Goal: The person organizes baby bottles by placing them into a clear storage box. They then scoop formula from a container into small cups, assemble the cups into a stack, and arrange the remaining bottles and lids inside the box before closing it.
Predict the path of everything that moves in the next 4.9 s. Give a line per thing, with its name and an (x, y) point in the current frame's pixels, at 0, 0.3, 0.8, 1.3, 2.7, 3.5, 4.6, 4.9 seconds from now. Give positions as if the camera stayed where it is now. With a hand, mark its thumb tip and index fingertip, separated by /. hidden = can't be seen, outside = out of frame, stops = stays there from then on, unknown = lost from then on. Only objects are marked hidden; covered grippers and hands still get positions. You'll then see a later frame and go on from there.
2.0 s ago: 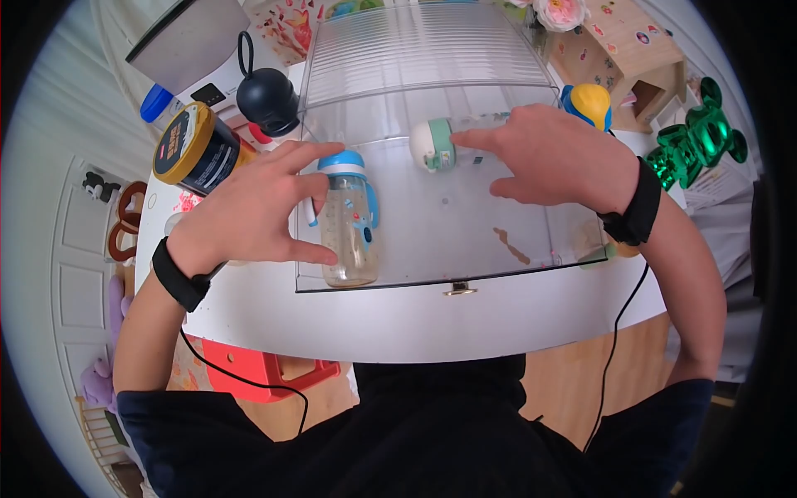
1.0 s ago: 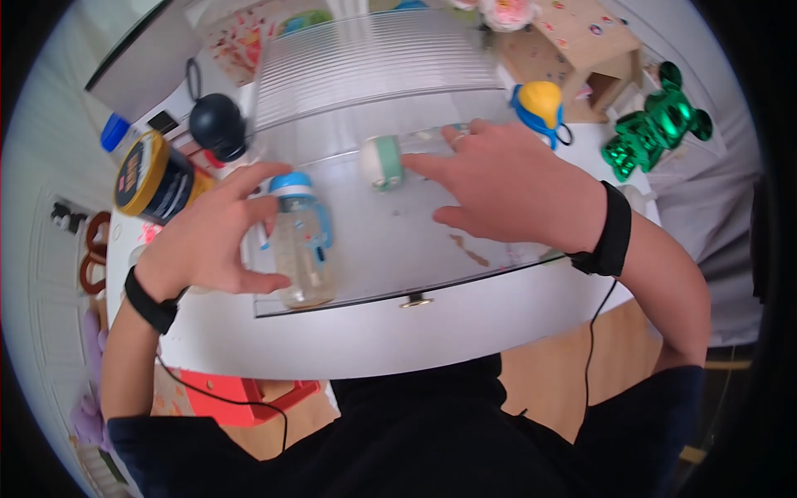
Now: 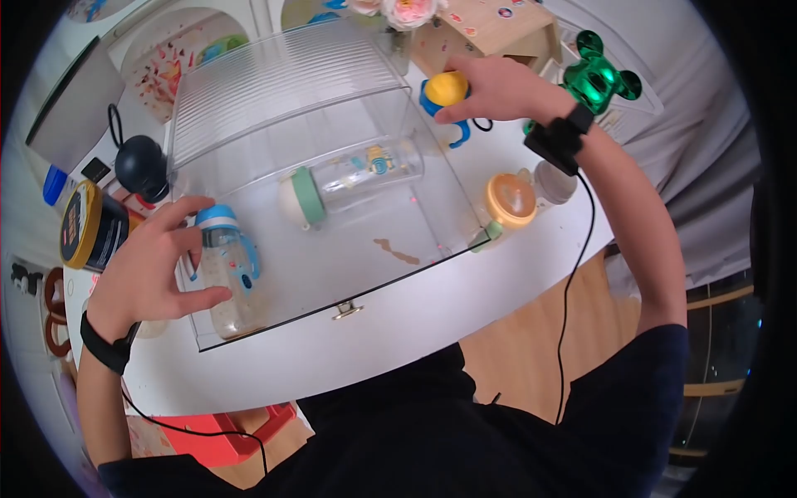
clear bottle with light blue lid: (230, 270) (227, 269) (227, 281) (227, 273) (223, 273) (219, 276) (206, 251) (206, 251)
clear bottle with green and white lid: (349, 181) (349, 181) (349, 181) (349, 181) (349, 181) (349, 181) (388, 202) (327, 199)
blue and yellow sippy cup: (446, 102) (442, 81) (252, 209) (251, 241) (261, 241) (265, 252) (241, 237) (243, 236)
left hand: (220, 297)/(185, 272) (219, 298)/(187, 268) (220, 299)/(182, 275) (220, 296)/(184, 273) (218, 299)/(187, 273) (214, 301)/(180, 275) (316, 332)/(282, 288) (312, 333)/(286, 287)
right hand: (442, 119)/(455, 83) (440, 94)/(441, 52) (292, 215)/(256, 135) (233, 239)/(260, 196) (266, 214)/(290, 173) (292, 244)/(303, 230) (378, 201)/(371, 153) (344, 212)/(314, 170)

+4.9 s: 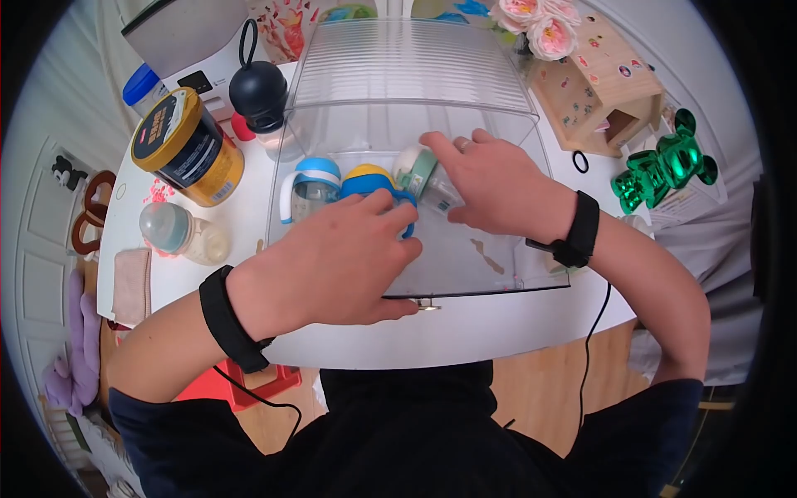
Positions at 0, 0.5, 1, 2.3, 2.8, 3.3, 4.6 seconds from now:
clear bottle with green and white lid: (442, 187) (447, 163) (455, 164) stops
blue and yellow sippy cup: (369, 193) (370, 192) (373, 192) (371, 202) stops
baby bottle with gray collar: hidden hidden hidden (631, 236) (694, 214) (649, 148) (477, 233)
left hand: (405, 306)/(392, 256) (403, 304)/(393, 256) (394, 304)/(403, 254) (388, 301)/(399, 255) (392, 304)/(405, 257) (381, 308)/(400, 263) (389, 301)/(399, 259)
right hand: (457, 204)/(445, 157) (468, 162)/(445, 138) (528, 152)/(535, 115) (621, 251)/(639, 227) (694, 217)/(707, 196) (652, 181)/(657, 144) (454, 222)/(488, 186)

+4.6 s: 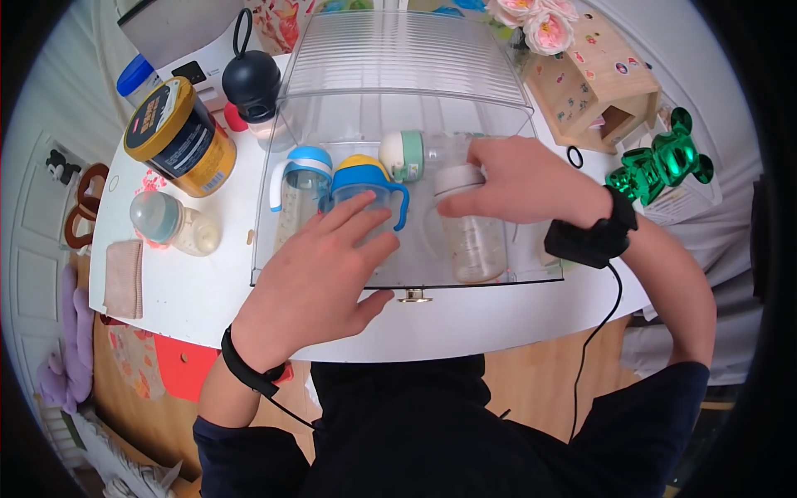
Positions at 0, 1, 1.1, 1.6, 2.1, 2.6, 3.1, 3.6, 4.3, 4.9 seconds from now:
blue and yellow sippy cup: (360, 197) (361, 200) (362, 200) (360, 198) (359, 214) stops
baby bottle with gray collar: (470, 224) (431, 229) (430, 229) (425, 232) (430, 212) stops
baby bottle with orange collar: (583, 243) (583, 243) (583, 243) (583, 243) (583, 243) (583, 243) (583, 237) (654, 203) (488, 214) (487, 238)
left hand: (380, 292)/(390, 249) (379, 292)/(389, 251) (378, 291)/(390, 250) (380, 291)/(401, 238) (435, 324)/(462, 263) (457, 318)/(467, 265) (455, 316)/(465, 270) (453, 313)/(466, 268) (446, 316)/(462, 270) (442, 319)/(468, 265)
right hand: (447, 212)/(482, 178) (469, 207)/(474, 194) (471, 216)/(485, 221) (453, 219)/(480, 231) (457, 195)/(476, 223) (622, 126)/(597, 128) (573, 264)/(602, 208) (662, 182)/(678, 124) (477, 194)/(513, 190) (516, 230)/(524, 204)

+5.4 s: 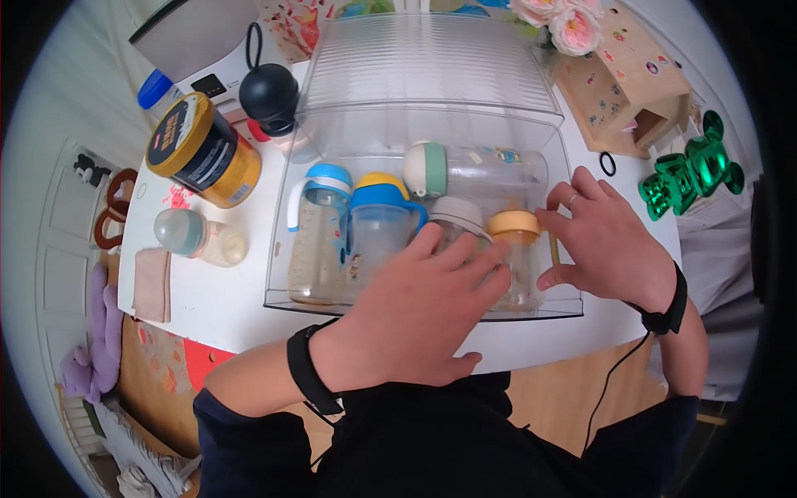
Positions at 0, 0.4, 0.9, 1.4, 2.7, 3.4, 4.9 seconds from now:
baby bottle with gray collar: (456, 227) (453, 228) (458, 262) stops
baby bottle with teal collar and clear cap: (199, 237) (199, 237) (197, 239) (156, 192) (430, 191) (412, 174) (412, 174)
clear drawer with gold knob: (423, 228) (423, 228) (423, 228) (423, 228) (423, 228) (428, 221) (429, 198)
left hand: (470, 350)/(497, 273) (466, 349)/(499, 271) (188, 223)/(162, 190) (165, 213)/(119, 158) (393, 224)/(439, 159) (467, 319)/(481, 282) (462, 286)/(469, 286)
right hand: (547, 283)/(550, 224) (546, 284)/(544, 217) (521, 250)/(506, 180) (462, 223)/(429, 168) (500, 220)/(480, 176) (481, 106)/(480, 92) (481, 112)/(485, 95)

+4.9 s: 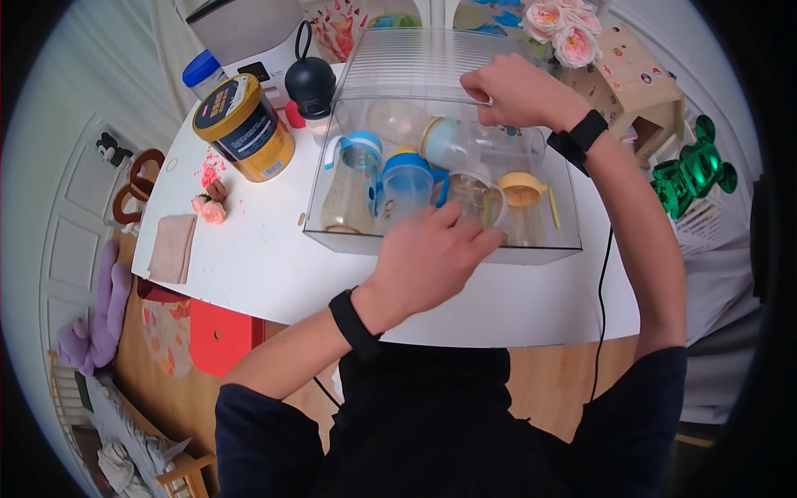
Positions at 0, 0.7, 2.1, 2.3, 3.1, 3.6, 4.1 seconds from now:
clear drawer with gold knob: (442, 183) (451, 154) (457, 139) (458, 127) (452, 107) stops
clear ribbed storage box: (442, 75) (442, 75) (450, 91) (450, 87) (449, 82) (442, 82) (443, 76)
left hand: (467, 251)/(474, 248) (474, 194)/(484, 169) (401, 162)/(377, 98) (402, 152)/(377, 98) (399, 122)/(375, 101) (309, 73)/(286, 43) (332, 94)/(293, 64)
right hand: (489, 109)/(492, 96) (495, 112)/(497, 98) (522, 168)/(538, 113) (519, 156)/(537, 113) (524, 131)/(536, 110) (524, 131)/(537, 111) (493, 115)/(525, 102)

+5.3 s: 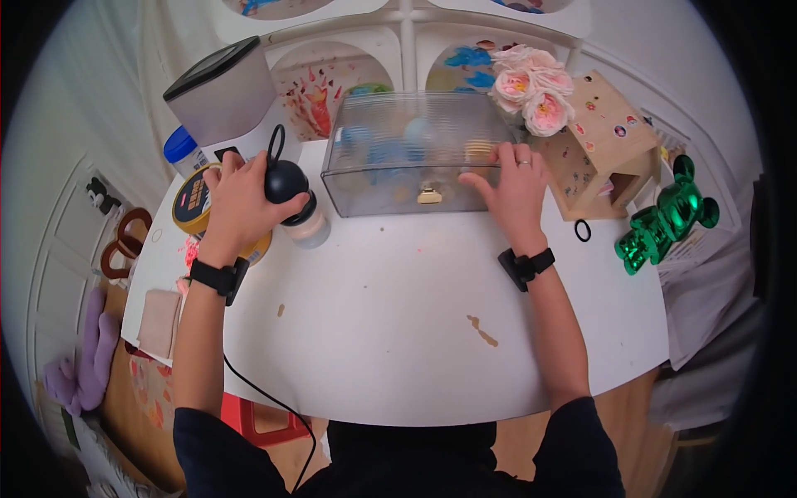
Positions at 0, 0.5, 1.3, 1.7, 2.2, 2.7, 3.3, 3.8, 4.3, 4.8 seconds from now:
black dome lid with loop: (284, 183) (348, 235) (372, 206) (378, 201) (377, 204) (383, 197) (328, 177) (308, 219) (303, 209) (303, 209)
stacked formula container with black top: (303, 220) (374, 269) (414, 249) (416, 239) (419, 238) (423, 234) (412, 216) (422, 205) (413, 222) (394, 242)
left hand: (302, 201)/(267, 173) (361, 270)/(343, 199) (403, 242)/(365, 170) (395, 241)/(371, 168) (389, 256)/(387, 162) (396, 250)/(386, 164) (358, 201)/(331, 175) (315, 247)/(295, 206) (312, 222)/(285, 162) (384, 283)/(394, 208)
right hand: (464, 177)/(492, 159) (424, 259)/(439, 210) (384, 274)/(402, 199) (395, 257)/(412, 189) (398, 263)/(409, 194) (403, 254)/(418, 193) (405, 254)/(418, 190) (407, 251)/(421, 176) (405, 271)/(408, 195) (399, 298)/(392, 202)

